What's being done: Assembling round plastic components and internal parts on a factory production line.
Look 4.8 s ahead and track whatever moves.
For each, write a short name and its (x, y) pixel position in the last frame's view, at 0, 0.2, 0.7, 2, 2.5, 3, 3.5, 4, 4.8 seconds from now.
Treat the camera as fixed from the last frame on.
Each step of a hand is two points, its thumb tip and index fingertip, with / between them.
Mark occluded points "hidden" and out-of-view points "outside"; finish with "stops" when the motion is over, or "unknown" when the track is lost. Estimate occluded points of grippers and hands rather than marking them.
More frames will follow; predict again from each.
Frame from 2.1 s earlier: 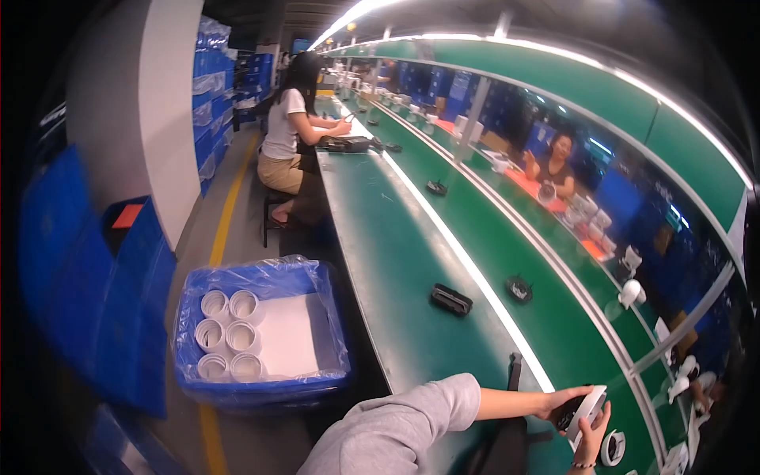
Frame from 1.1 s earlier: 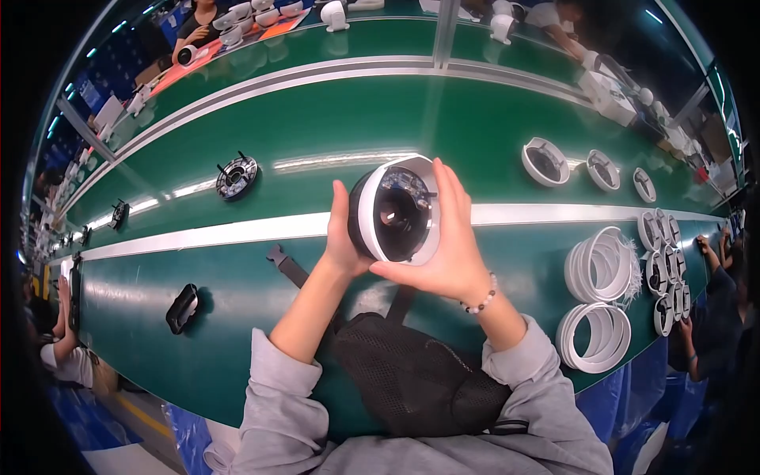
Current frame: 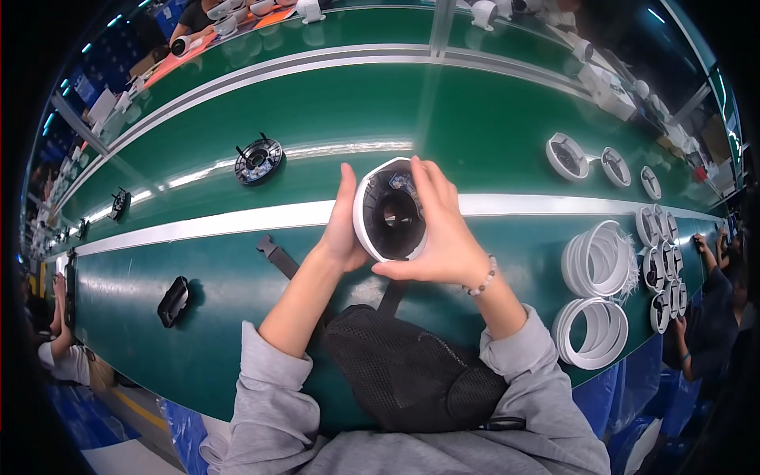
black disc with circuit board: (393, 211) (393, 216) (403, 230) (426, 205) (434, 216) (433, 223) (448, 212) (436, 202) (440, 208)
white plastic ring: (393, 210) (393, 215) (402, 230) (430, 208) (437, 219) (434, 226) (449, 216) (439, 207) (443, 214)
left hand: (341, 163)/(410, 173) (341, 163)/(411, 174) (381, 192)/(417, 196) (379, 171)/(383, 191) (391, 172)/(391, 191) (405, 167)/(388, 192) (409, 165)/(394, 189) (405, 158)/(400, 184) (419, 169)/(419, 170)
right hand: (384, 268)/(422, 159) (388, 275)/(418, 163) (402, 287)/(425, 177) (484, 168)/(442, 167) (456, 188)/(425, 188) (451, 187)/(420, 192) (470, 191)/(441, 186) (496, 161)/(458, 181) (482, 164)/(478, 196)

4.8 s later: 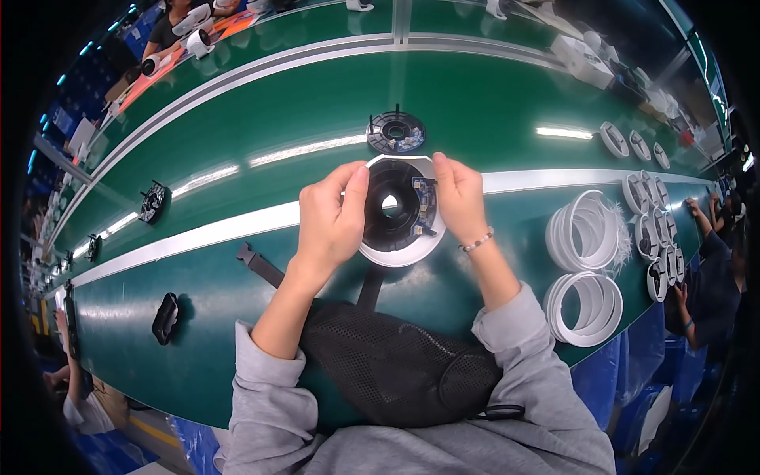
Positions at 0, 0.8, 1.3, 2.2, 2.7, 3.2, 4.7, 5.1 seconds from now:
black disc with circuit board: (395, 205) (400, 183) (387, 223) (400, 201) (385, 137) stops
white plastic ring: (399, 211) (403, 187) (384, 228) (396, 204) (386, 135) stops
black disc with circuit board: (395, 133) (395, 133) (395, 133) (395, 133) (395, 133) (494, 133) (286, 202) (305, 228)
white plastic ring: (583, 309) (583, 309) (583, 309) (583, 309) (583, 309) (575, 336) (469, 268) (359, 215)
left hand: (363, 170)/(368, 169) (343, 156)/(356, 145) (368, 181)/(373, 170) (368, 168)/(356, 163) (335, 93)/(315, 94) (465, 121)/(452, 109) (319, 188)/(317, 167) (314, 239)/(338, 176)
right hand: (436, 154)/(437, 186) (436, 165)/(400, 161) (402, 196)/(377, 206) (435, 214)/(451, 163) (606, 327)/(623, 316) (609, 338)/(623, 316) (432, 316)/(516, 229) (348, 277)/(393, 138)

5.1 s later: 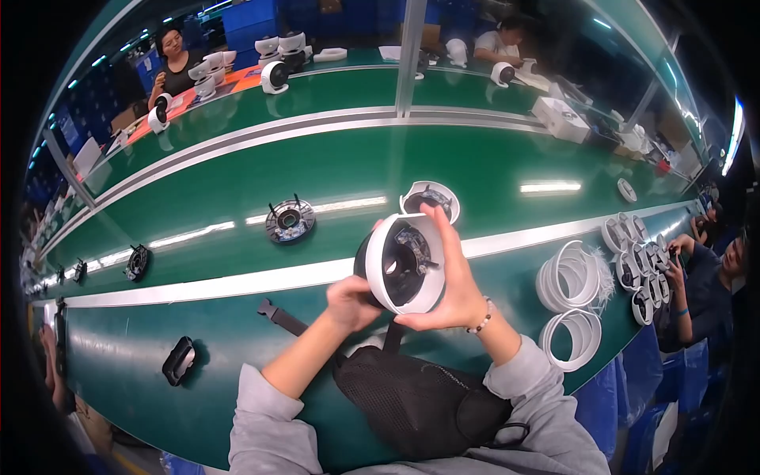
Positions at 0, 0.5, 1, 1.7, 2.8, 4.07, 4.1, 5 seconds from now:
black disc with circuit board: (394, 264) (387, 273) (388, 275) (383, 282) (344, 260) (364, 200) stops
white plastic ring: (406, 264) (397, 268) (394, 273) (381, 280) (340, 257) (365, 198) stops
black disc with circuit board: (290, 221) (290, 221) (290, 221) (290, 221) (290, 221) (407, 201) (407, 200) (339, 221)
white plastic ring: (570, 340) (570, 340) (570, 340) (570, 340) (570, 340) (566, 345) (571, 341) (422, 290)
left hand: (374, 281)/(386, 232) (357, 248)/(394, 238) (350, 239)/(397, 245) (340, 235)/(397, 246) (321, 257)/(344, 236) (393, 194)/(383, 182) (393, 197)/(384, 185) (315, 221)/(318, 204)
right hand: (405, 311)/(446, 203) (394, 317)/(418, 219) (391, 319)/(417, 226) (380, 324)/(403, 234) (329, 303)/(377, 225) (590, 352)/(596, 342) (596, 352)/(603, 341) (423, 293)/(449, 252)

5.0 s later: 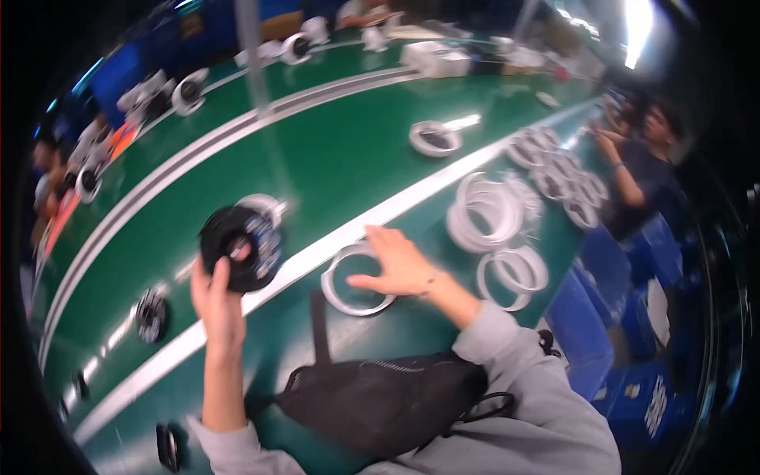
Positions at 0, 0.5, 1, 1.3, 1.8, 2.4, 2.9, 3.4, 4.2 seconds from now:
black disc with circuit board: (241, 248) (250, 252) (258, 288) (248, 295) (233, 309) (205, 334) (161, 362) (186, 370) (130, 312)
white plastic ring: (360, 279) (339, 252) (246, 294) (236, 298) (211, 317) (178, 347) (157, 364) (186, 368) (131, 310)
left hand: (221, 258)/(218, 238) (251, 269)/(234, 247) (208, 281)/(263, 254) (207, 282)/(257, 259) (198, 293)/(243, 268) (178, 314)/(221, 289) (170, 316)/(203, 297) (219, 320)/(231, 293) (111, 304)/(117, 299)
right hand: (362, 283)/(370, 230) (343, 268)/(348, 210) (278, 339)/(275, 225) (267, 342)/(273, 226) (255, 358)/(253, 246) (235, 380)/(225, 268) (217, 379)/(187, 288) (229, 356)/(211, 274) (447, 292)/(463, 251)

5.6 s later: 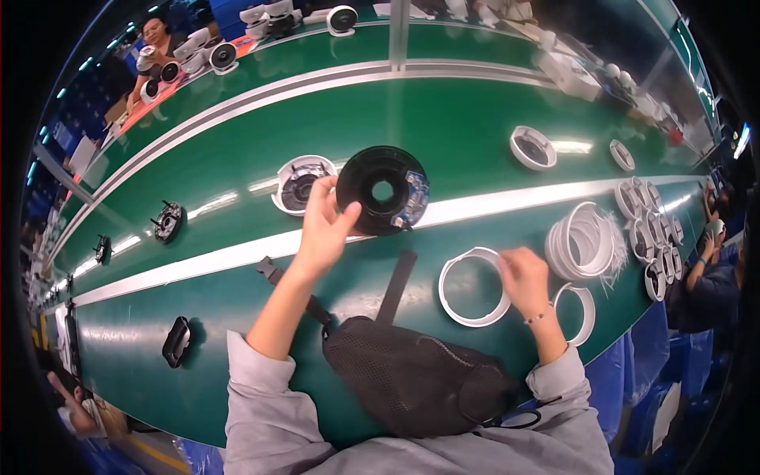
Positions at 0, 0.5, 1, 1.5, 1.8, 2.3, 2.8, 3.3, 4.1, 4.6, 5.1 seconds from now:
black disc with circuit board: (382, 190) (358, 197) (347, 233) (366, 232) (381, 236) (386, 235) (404, 232) (406, 239) (343, 175) (310, 172) (310, 172)
white plastic ring: (475, 286) (457, 278) (361, 236) (402, 226) (391, 236) (399, 234) (402, 233) (406, 240) (344, 174) (310, 170) (310, 170)
black disc with circuit board: (167, 221) (167, 221) (167, 221) (167, 221) (167, 221) (167, 221) (167, 221) (167, 221) (167, 221) (257, 184) (244, 183)
white plastic ring: (572, 315) (572, 315) (572, 315) (572, 315) (572, 315) (572, 315) (572, 315) (572, 315) (572, 315) (559, 307) (388, 197)
left hand: (359, 204)/(348, 180) (350, 221)/(328, 202) (304, 219)/(367, 201) (323, 210)/(374, 196) (334, 220)/(386, 208) (339, 227)/(379, 203) (339, 221)/(399, 209) (367, 228)/(408, 214) (298, 163)/(305, 158) (259, 183)/(241, 178) (295, 200)/(291, 193)
right hand: (506, 263)/(507, 258) (452, 311)/(478, 235) (365, 285)/(408, 179) (393, 282)/(428, 178) (379, 284)/(428, 189) (389, 287)/(430, 186) (388, 290)/(431, 187) (390, 294)/(427, 193) (526, 299)/(562, 264) (527, 327)/(579, 282) (350, 239)/(401, 167)

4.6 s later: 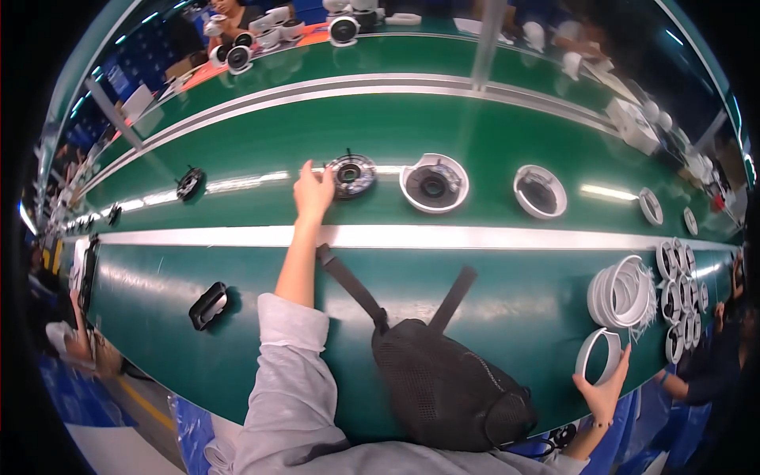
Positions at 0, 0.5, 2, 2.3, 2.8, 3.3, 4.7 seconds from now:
black disc with circuit board: (349, 176) (390, 183) (455, 242) (445, 247) (438, 250) (576, 292) (480, 270)
white plastic ring: (598, 357) (478, 223) (450, 243) (435, 249) (431, 252) (469, 257) (482, 273)
left hand: (329, 170)/(307, 160) (382, 202)/(376, 193) (383, 213)/(433, 212) (383, 213)/(438, 216) (400, 224)/(438, 227) (384, 233)/(427, 217) (450, 235)/(448, 232)
right hand: (579, 377)/(632, 340) (460, 269)/(514, 196) (419, 301)/(482, 201) (416, 304)/(469, 205) (416, 299)/(461, 204) (417, 292)/(480, 206) (516, 225)/(505, 214)

